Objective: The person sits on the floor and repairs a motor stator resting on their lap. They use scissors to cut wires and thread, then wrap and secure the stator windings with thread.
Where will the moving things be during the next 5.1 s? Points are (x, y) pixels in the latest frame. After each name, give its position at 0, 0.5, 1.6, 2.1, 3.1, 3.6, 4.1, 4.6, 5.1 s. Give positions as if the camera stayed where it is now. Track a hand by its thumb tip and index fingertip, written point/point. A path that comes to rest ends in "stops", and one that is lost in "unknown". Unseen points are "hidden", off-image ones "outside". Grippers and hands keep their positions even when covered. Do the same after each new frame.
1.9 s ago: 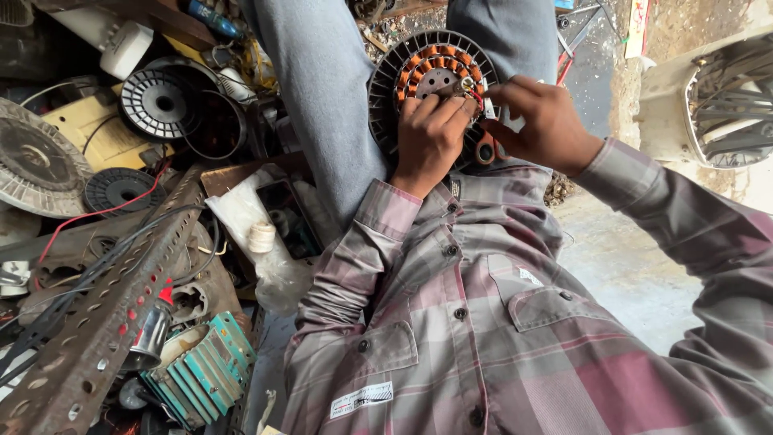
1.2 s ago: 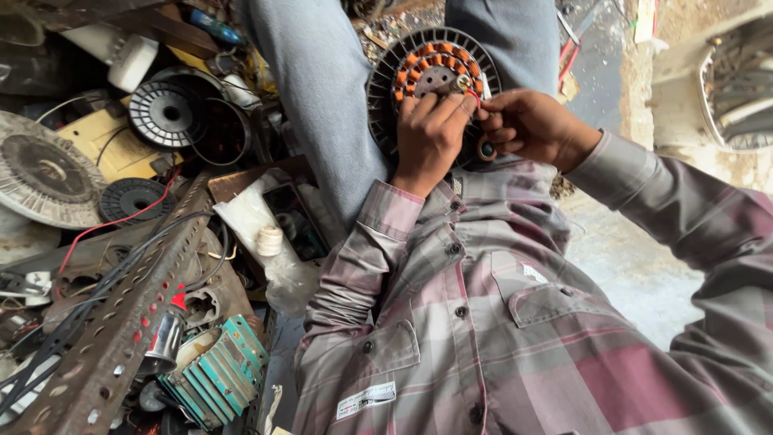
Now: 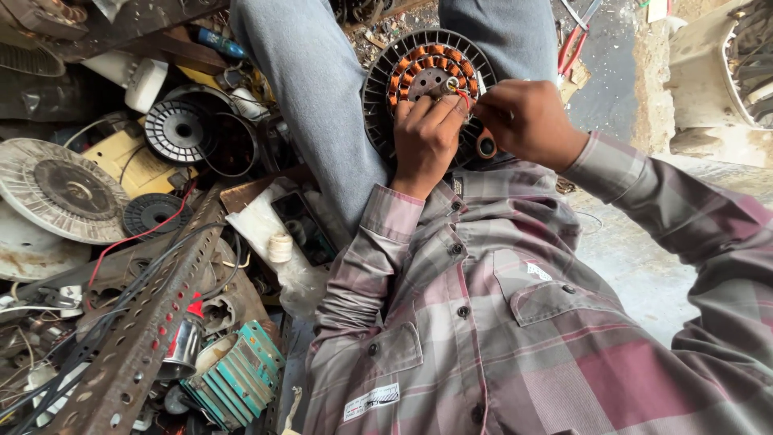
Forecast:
left hand: (458, 107)/(466, 100) (460, 105)/(466, 99) (463, 105)/(464, 99) (462, 107)/(466, 99) (460, 112)/(466, 102) (457, 114)/(462, 101) (435, 114)/(443, 101) stops
right hand: (483, 113)/(489, 111) (479, 101)/(479, 111) (473, 114)/(486, 119) (478, 117)/(484, 112) (476, 114)/(479, 115) (472, 114)/(479, 114) (463, 112)/(460, 105) (457, 112)/(459, 106) (455, 115)/(460, 105)

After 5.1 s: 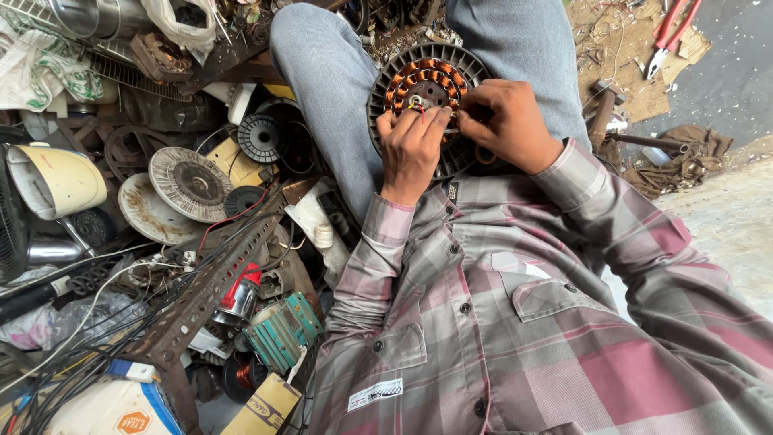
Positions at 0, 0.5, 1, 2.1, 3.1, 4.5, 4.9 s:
short white insulating sleeve: (491, 83) (491, 83) (491, 83) (491, 83) (491, 83) (457, 158) (463, 138)
left hand: (439, 120)/(446, 108) (437, 123)/(420, 121) (424, 116)/(423, 110) (424, 118)/(419, 116) (407, 162)/(404, 152) (445, 158)/(445, 153) (438, 136)/(432, 130)
right hand: (461, 117)/(467, 107) (452, 131)/(450, 112) (437, 133)/(440, 120) (447, 133)/(445, 109) (466, 131)/(462, 126) (458, 164)/(459, 154) (461, 121)/(454, 110)

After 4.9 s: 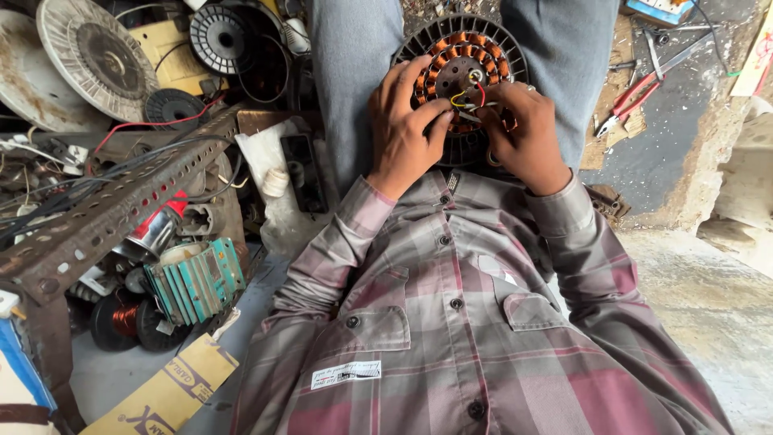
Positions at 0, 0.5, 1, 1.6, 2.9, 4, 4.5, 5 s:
short white insulating sleeve: (474, 129) (488, 106) (503, 83) (527, 90) (502, 83) (488, 87) hidden hidden
left hand: (449, 118)/(445, 108) (465, 108)/(455, 95) (486, 96)/(484, 92) (486, 96)/(490, 89) (482, 89)/(477, 88) (471, 95)/(460, 70) (479, 102)/(489, 84) (490, 98)/(496, 83)
right hand: (484, 111)/(484, 97) (479, 96)/(482, 89) (502, 81)/(505, 79) (516, 90)/(520, 87) (495, 89)/(501, 83) (507, 82)/(511, 72) (497, 103)/(502, 89) (500, 97)/(504, 96)

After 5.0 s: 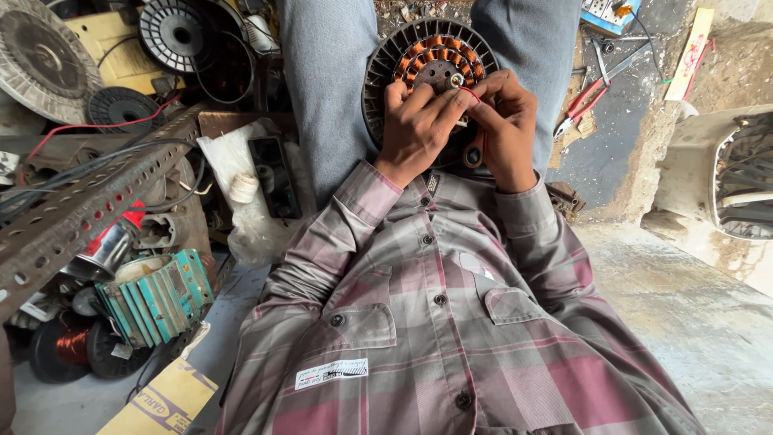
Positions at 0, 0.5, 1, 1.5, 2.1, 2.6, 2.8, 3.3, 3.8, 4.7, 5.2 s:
right hand: (470, 101)/(475, 99) (484, 93)/(486, 83) (486, 102)/(483, 95) (485, 100)/(487, 89) (487, 84)/(492, 82) (496, 95)/(496, 91) (488, 95)/(484, 101) (488, 94)/(482, 87) (484, 97)/(478, 84) (476, 100)/(479, 94) (472, 98)/(471, 85)

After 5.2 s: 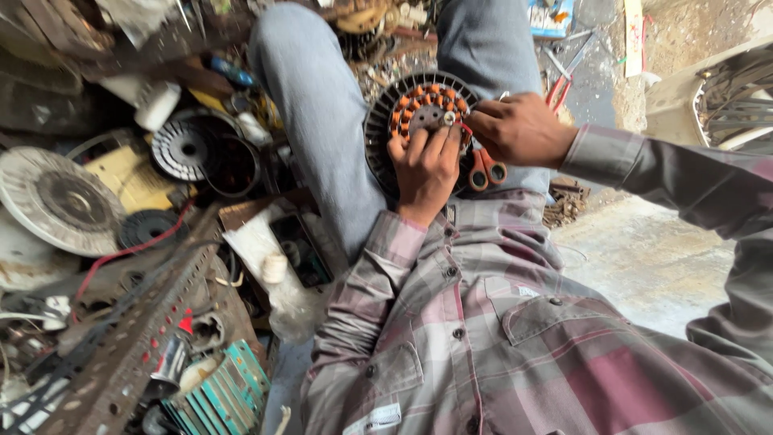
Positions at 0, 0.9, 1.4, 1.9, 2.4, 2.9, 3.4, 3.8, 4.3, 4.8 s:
right hand: (470, 130)/(466, 120) (472, 132)/(472, 123) (472, 123)/(473, 118) (468, 123)/(474, 117) (457, 117)/(458, 130) (470, 129)/(473, 116) (477, 125)/(472, 115) (459, 117)/(465, 131) stops

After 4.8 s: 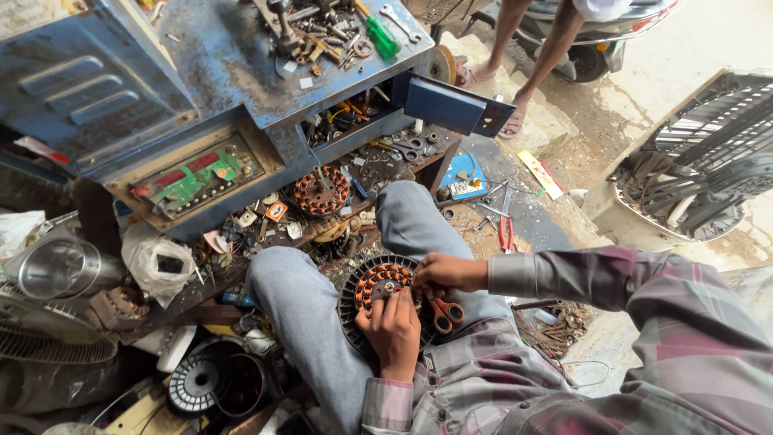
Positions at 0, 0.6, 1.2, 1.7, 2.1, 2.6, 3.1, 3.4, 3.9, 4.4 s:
left hand: (407, 295)/(405, 289) (406, 299)/(404, 291) (410, 296)/(403, 294) (392, 287)/(386, 275) (404, 301)/(393, 290) (406, 302)/(405, 292) (409, 299)/(406, 291) (407, 298)/(404, 291) stops
right hand: (409, 286)/(413, 292) (423, 294)/(424, 285) (421, 290)/(423, 285) (416, 294)/(418, 283) (417, 291)/(415, 285) (420, 286)/(417, 283) (418, 298)/(413, 290) stops

